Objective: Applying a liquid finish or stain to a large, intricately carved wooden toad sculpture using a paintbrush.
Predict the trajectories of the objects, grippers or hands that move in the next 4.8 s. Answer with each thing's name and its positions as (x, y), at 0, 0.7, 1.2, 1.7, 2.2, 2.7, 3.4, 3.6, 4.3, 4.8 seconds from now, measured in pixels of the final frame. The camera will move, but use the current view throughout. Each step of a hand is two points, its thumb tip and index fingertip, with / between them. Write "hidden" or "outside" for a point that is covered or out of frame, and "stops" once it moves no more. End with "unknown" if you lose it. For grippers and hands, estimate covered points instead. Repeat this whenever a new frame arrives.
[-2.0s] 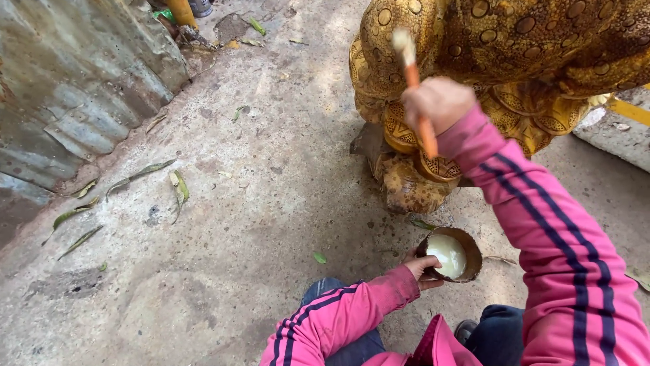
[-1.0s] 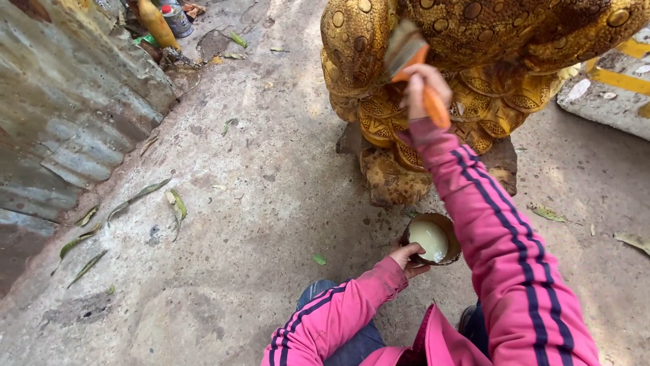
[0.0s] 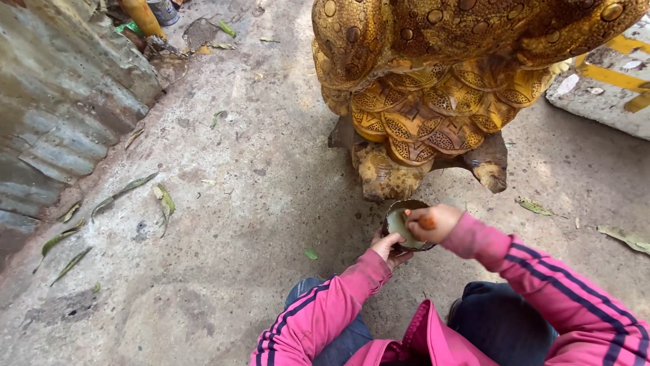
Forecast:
orange-handled paintbrush: (414, 219) (428, 195) (386, 86) (378, 96) (401, 85) (346, 121) (334, 100) (354, 55) (361, 122) (391, 94)
small brown bowl of finish: (409, 226) (413, 231) (409, 230) (416, 232) (412, 237) (414, 235) (425, 237) (425, 237) (425, 235) (418, 242)
left hand: (407, 237)/(387, 226) (407, 241)/(386, 229) (404, 241)/(386, 228) (411, 246)/(398, 234) (411, 246)/(395, 233) (410, 245)/(394, 232) (419, 247)/(404, 234) (414, 247)/(404, 236) (417, 246)/(407, 236) (412, 255)/(397, 243)
right hand: (408, 234)/(406, 231) (423, 191)/(414, 198) (380, 94)/(370, 97) (380, 86)/(371, 87) (396, 85)/(387, 81) (345, 122)/(339, 123) (327, 113)/(334, 112) (347, 66)/(345, 73) (369, 145)/(370, 140) (386, 114)/(381, 108)

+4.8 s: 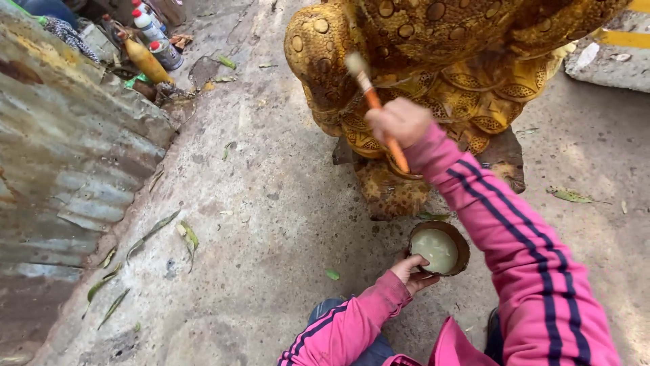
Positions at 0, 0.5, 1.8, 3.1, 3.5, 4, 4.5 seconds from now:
orange-handled paintbrush: (376, 109) (447, 213) (371, 18) (336, 13) (355, 4) (391, 53) (422, 62)
small brown bowl of finish: (439, 249) (438, 250) (443, 240) (445, 243) (442, 243) (449, 244) (455, 247)
left hand: (433, 264)/(418, 251) (430, 261)/(414, 247) (434, 253)/(424, 242) (436, 255)/(425, 244) (433, 254)/(422, 243) (439, 256)/(428, 242) (441, 259)/(432, 243)
right hand: (373, 129)/(367, 124) (433, 206)/(431, 222) (371, 1)/(365, 20) outside/(338, 7) outside (384, 32)/(381, 54) (421, 69)/(416, 80)

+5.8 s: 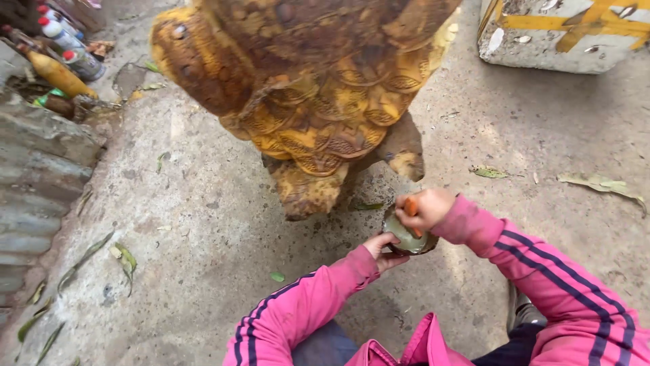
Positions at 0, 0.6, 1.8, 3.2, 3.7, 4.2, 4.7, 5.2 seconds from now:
orange-handled paintbrush: (411, 215) (469, 157) outside (477, 46) (468, 133) (494, 84) outside outside
small brown bowl of finish: (410, 230) (439, 191) (510, 180) (473, 146) (462, 152) (461, 139) (466, 143) (457, 149)
left hand: (402, 240)/(390, 228) (437, 203)/(427, 201) (506, 192)/(488, 187) (480, 154)/(464, 154) (470, 150)/(449, 159) (474, 146)/(457, 155) (479, 153)/(463, 159) (471, 161)/(449, 164)
right hand: (395, 219)/(414, 225) (458, 151)/(463, 159) outside (470, 43)/(466, 48) (474, 135)/(463, 132) (488, 81)/(491, 85) outside outside

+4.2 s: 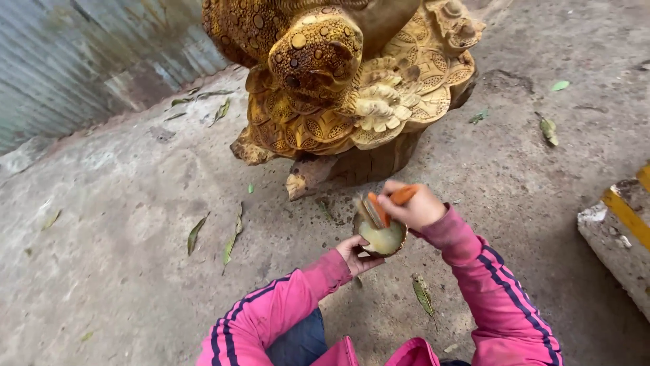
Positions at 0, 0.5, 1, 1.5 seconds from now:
orange-handled paintbrush: (385, 203) (390, 103) (378, 41) (351, 125)
left hand: (370, 242)/(371, 240) (357, 246)/(363, 244) stops
right hand: (377, 195)/(385, 203) (402, 96)/(396, 90) (387, 26)/(373, 27) (353, 135)/(348, 130)

